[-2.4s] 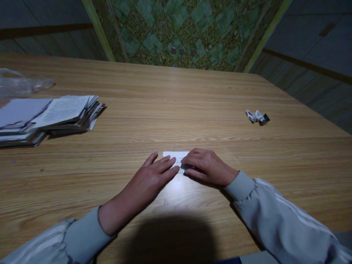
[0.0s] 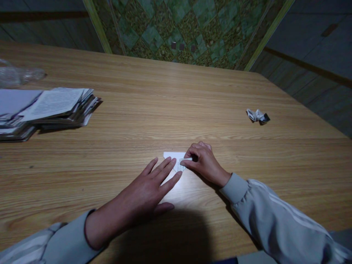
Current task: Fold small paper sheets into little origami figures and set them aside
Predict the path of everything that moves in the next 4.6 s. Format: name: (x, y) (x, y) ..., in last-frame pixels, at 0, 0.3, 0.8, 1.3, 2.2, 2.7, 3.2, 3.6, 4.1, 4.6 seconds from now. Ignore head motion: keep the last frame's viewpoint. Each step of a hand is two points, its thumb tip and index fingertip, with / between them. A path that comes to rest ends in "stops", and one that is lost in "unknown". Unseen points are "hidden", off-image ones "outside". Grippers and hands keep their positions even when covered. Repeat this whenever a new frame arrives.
left hand: (165, 200)/(181, 175) (167, 200)/(182, 175) (172, 206)/(181, 175) (171, 205)/(182, 175) (167, 204)/(180, 174) (169, 205)/(181, 176) (170, 205)/(182, 176) (170, 207)/(181, 175) (168, 207)/(179, 173) (168, 183)/(169, 165)
right hand: (181, 161)/(186, 161) (180, 160)/(186, 159) (188, 148)/(193, 154) (182, 158)/(190, 148) (182, 174)/(176, 173) (186, 171)/(179, 172) (181, 168)/(180, 160) (192, 156)/(188, 151) (179, 172)/(174, 170) (178, 172)/(175, 170)

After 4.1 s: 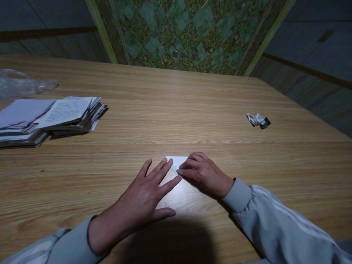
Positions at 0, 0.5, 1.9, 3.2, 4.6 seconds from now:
small folded printed paper sheet: (179, 163) (178, 163) (182, 171) (181, 175) (182, 175)
left hand: (170, 211)/(181, 177) (169, 187)/(171, 169) (179, 174)/(179, 164) (174, 169)/(173, 168) (175, 170)/(173, 172)
right hand: (181, 176)/(176, 174) (179, 176)/(176, 174) (184, 173)/(188, 164) (187, 167)/(187, 166) (192, 164)/(195, 165)

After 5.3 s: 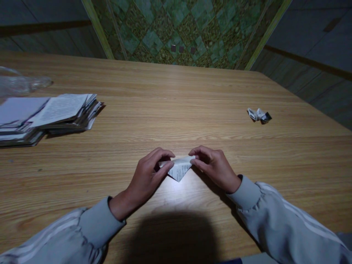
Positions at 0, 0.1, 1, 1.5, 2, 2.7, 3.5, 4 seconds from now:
small folded printed paper sheet: (179, 167) (178, 161) (177, 161) (173, 160) (175, 158) (179, 161) stops
left hand: (172, 163)/(172, 159) (172, 162)/(166, 143) (179, 168)/(177, 168) (178, 169)/(175, 172) (177, 163)/(175, 162) (177, 164)/(172, 164) (167, 155)/(167, 161) (176, 169)/(177, 159)
right hand: (192, 159)/(190, 158) (193, 156)/(191, 154) (188, 160)/(183, 153) (181, 168)/(175, 156) (190, 159)/(187, 164) (181, 173)/(182, 159) (190, 160)/(186, 154) (188, 161)/(186, 155)

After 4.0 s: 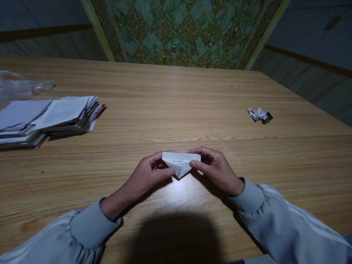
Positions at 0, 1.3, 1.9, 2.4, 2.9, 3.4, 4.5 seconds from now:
left hand: (177, 170)/(177, 160) (172, 166)/(174, 166) (176, 167)/(175, 167) (179, 172)/(177, 152) (176, 165)/(180, 159) (173, 162)/(172, 164) (181, 192)/(187, 172)
right hand: (189, 162)/(186, 156) (189, 160)/(196, 159) (185, 164)/(196, 165) (185, 168)/(190, 170) (185, 165)/(184, 164) (190, 166)/(192, 169) (191, 171)/(197, 177)

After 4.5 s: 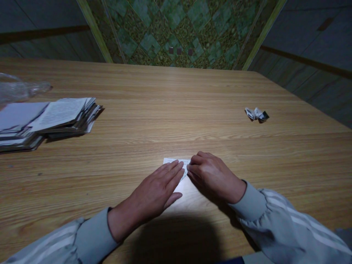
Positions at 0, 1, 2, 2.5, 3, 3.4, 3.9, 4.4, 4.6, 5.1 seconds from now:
left hand: (179, 192)/(185, 171) (169, 202)/(178, 179) (167, 193)/(170, 172) (174, 164)/(172, 157) (176, 166)/(170, 159) (177, 170)/(174, 159) (176, 167)/(174, 167) (177, 167)/(176, 167) (176, 170)/(173, 172) (173, 170)/(170, 173)
right hand: (189, 171)/(195, 176) (192, 171)/(190, 171) (190, 162)/(187, 146) (192, 162)/(187, 147) (184, 166)/(181, 154) (183, 169)/(182, 160) (183, 166)/(185, 165) (184, 161)/(187, 165) (184, 166)/(187, 169) (187, 168)/(188, 168)

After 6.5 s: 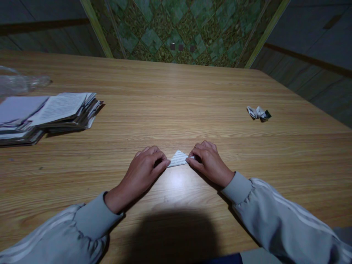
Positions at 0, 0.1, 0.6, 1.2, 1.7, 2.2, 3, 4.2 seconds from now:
left hand: (168, 161)/(164, 167) (169, 161)/(164, 166) (168, 161)/(163, 166) (173, 168)/(183, 164) (173, 168)/(184, 164) (153, 174)/(171, 170) (174, 166)/(178, 163) (166, 155)/(168, 156)
right hand: (187, 159)/(191, 161) (187, 159)/(191, 162) (187, 159)/(192, 161) (190, 158)/(192, 155) (186, 158)/(185, 147) (192, 156)/(188, 143) (180, 164)/(175, 159) (189, 155)/(186, 159)

